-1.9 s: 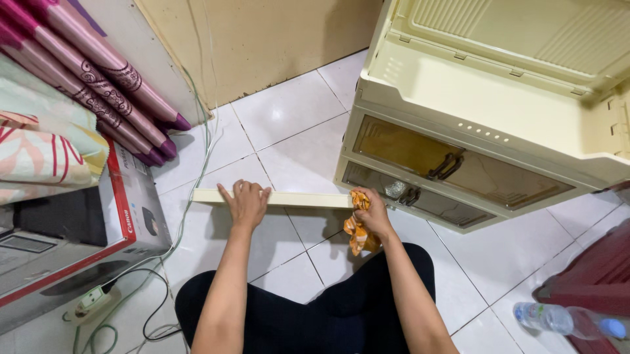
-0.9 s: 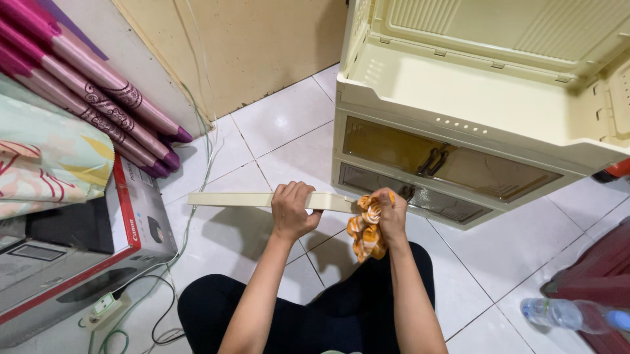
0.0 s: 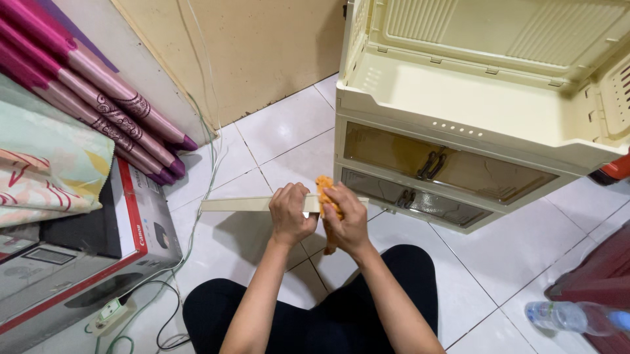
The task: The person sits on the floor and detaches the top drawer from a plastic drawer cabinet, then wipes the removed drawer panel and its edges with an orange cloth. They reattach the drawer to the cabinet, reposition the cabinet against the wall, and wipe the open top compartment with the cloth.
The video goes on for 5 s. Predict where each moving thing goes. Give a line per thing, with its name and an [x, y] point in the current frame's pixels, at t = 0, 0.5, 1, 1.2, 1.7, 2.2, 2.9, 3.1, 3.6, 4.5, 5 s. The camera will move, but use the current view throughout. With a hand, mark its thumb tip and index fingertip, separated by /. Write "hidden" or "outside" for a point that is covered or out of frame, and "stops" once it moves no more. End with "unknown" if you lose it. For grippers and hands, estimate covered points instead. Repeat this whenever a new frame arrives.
cream plastic tray-shaped lid: [290, 205] [295, 204] [308, 194] [291, 194] [335, 222] [327, 216] [329, 219] [317, 222] [307, 221] [269, 221] [278, 221]
orange patterned cloth: [328, 205] [340, 204] [347, 212] [332, 209] [271, 231] [340, 230] [282, 230] [333, 229] [365, 230] [349, 225] [387, 244]
left hand: [318, 201]/[304, 196] [301, 200]/[284, 203] [275, 194]/[266, 191] [268, 200]/[243, 181] [273, 205]/[266, 205] [250, 225]/[248, 221] [247, 229]/[245, 228] [238, 228]/[237, 229] [237, 228]/[231, 215] [330, 216]/[321, 208] [364, 223]/[358, 206]
right hand: [325, 204]/[326, 189] [338, 199]/[340, 185] [377, 171]/[362, 168] [343, 166]/[333, 163] [254, 206]/[262, 199] [334, 202]/[336, 201] [271, 219]/[277, 213] [326, 205]/[332, 203] [360, 202]/[368, 204] [354, 202]/[355, 199] [414, 209]/[403, 212]

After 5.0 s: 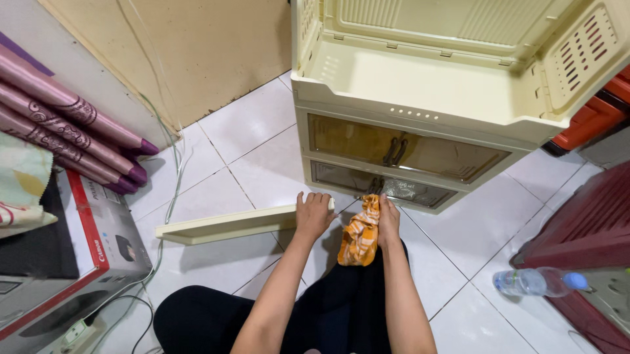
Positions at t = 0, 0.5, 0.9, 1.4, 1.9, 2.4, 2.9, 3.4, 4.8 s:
cream plastic tray-shaped lid: [248, 222] [257, 217] [243, 220] [262, 217] [282, 202] [248, 200] [230, 201] [221, 207] outside
orange patterned cloth: [360, 234] [358, 214] [323, 203] [318, 211] [320, 211] [312, 224] [335, 236] [333, 226] [333, 226]
left hand: [335, 215]/[328, 198] [319, 216]/[310, 194] [294, 215]/[283, 203] [286, 221]/[274, 211] [273, 219]/[255, 220] [205, 201]/[184, 206] [128, 225]/[138, 211] [106, 246]/[109, 238] outside
right hand: [384, 196]/[374, 200] [367, 194]/[357, 189] [298, 215]/[296, 207] [289, 225]/[284, 213] [337, 175]/[328, 164] [308, 186]/[305, 183] [332, 195]/[333, 193] [317, 212]/[320, 186] outside

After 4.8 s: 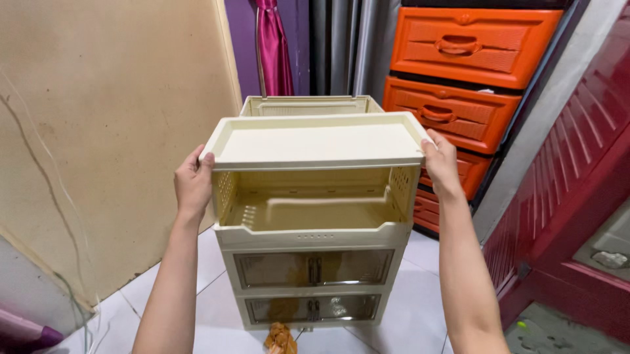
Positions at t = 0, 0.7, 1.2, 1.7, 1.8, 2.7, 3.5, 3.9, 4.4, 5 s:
left hand: [210, 153]/[204, 145] [204, 148]/[196, 142] [403, 159]/[394, 133] [428, 161]/[434, 132] [429, 167]/[432, 131] [426, 176]/[423, 126] [425, 179]/[426, 129] [278, 165]/[253, 150] [190, 190]/[206, 187] [198, 134]/[224, 137]
right hand: [426, 139]/[428, 131] [422, 137]/[416, 131] [410, 105]/[398, 105] [404, 116]/[393, 110] [406, 115]/[393, 108] [464, 142]/[436, 136] [463, 146]/[444, 132] [353, 170]/[367, 147] [244, 152]/[246, 139] [233, 121]/[230, 107]

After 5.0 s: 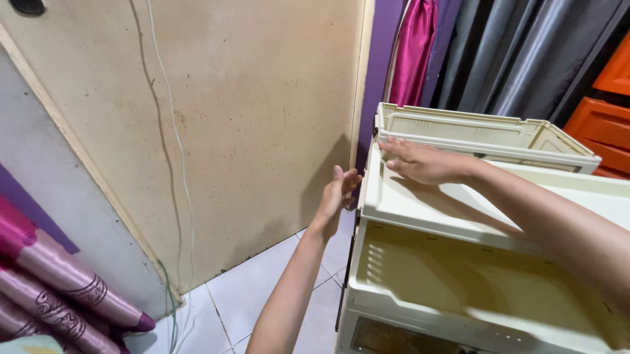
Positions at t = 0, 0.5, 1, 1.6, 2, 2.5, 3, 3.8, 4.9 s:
cream plastic tray-shaped lid: [512, 208] [498, 183] [502, 169] [534, 185] [537, 201] [534, 210] [539, 200] [535, 197] [525, 203]
left hand: [337, 168]/[356, 171] [357, 171]/[367, 167] [358, 182]/[363, 187] [363, 188]/[369, 192] [345, 181]/[362, 176] [349, 184]/[360, 177] [359, 208]/[361, 189] [361, 208]/[363, 192] [395, 222]/[362, 179]
right hand: [389, 164]/[382, 142] [378, 166]/[371, 138] [377, 167]/[369, 135] [377, 239]/[388, 172] [378, 253]/[392, 171] [372, 259]/[387, 181] [377, 128]/[383, 114] [347, 131]/[364, 109] [395, 198]/[382, 161]

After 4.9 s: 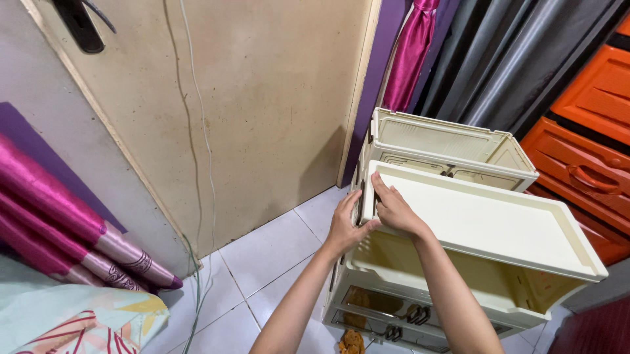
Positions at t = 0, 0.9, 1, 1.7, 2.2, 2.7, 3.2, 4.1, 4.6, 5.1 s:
cream plastic tray-shaped lid: [477, 216] [479, 225] [479, 225] [479, 225] [480, 219] [487, 201] [606, 89] hidden hidden hidden
cream cabinet section with open top shelf: [443, 285] [443, 285] [443, 285] [434, 302] [439, 297] [446, 286] [515, 217] [572, 18] [554, 21] [525, 34]
left hand: [383, 226]/[358, 189] [379, 252]/[365, 231] [377, 262]/[361, 238] [363, 268]/[353, 260] [370, 294]/[354, 272] [365, 283]/[349, 263] [393, 221]/[383, 201] [458, 6]/outside [455, 6]/outside [405, 79]/[390, 79]
right hand: [383, 205]/[375, 173] [469, 265]/[487, 244] [501, 282]/[529, 264] [533, 314]/[520, 311] [494, 327]/[504, 311] [504, 319]/[516, 307] [595, 257]/[606, 245] outside outside [585, 120]/[567, 119]

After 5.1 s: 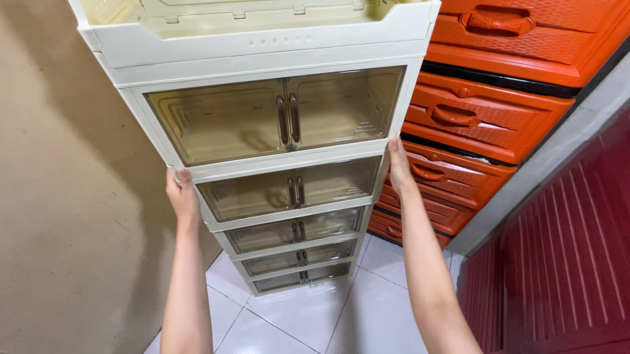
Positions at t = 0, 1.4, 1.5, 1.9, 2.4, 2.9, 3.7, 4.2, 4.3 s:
cream cabinet section with open top shelf: [283, 84] [288, 87] [286, 94] [289, 97] [306, 109] stops
left hand: [183, 171]/[184, 161] [190, 212]/[208, 210] [189, 216]/[208, 210] [192, 221]/[214, 227] [185, 224]/[200, 213] [172, 146]/[184, 138] [181, 183]/[194, 185] [217, 221]/[227, 223] [217, 221]/[224, 222]
right hand: [396, 142]/[391, 131] [389, 179]/[384, 173] [387, 182]/[381, 176] [380, 183]/[378, 179] [299, 208]/[326, 190] [125, 132]/[156, 85] [130, 139]/[142, 93] [175, 218]/[196, 191] [173, 212]/[191, 183]

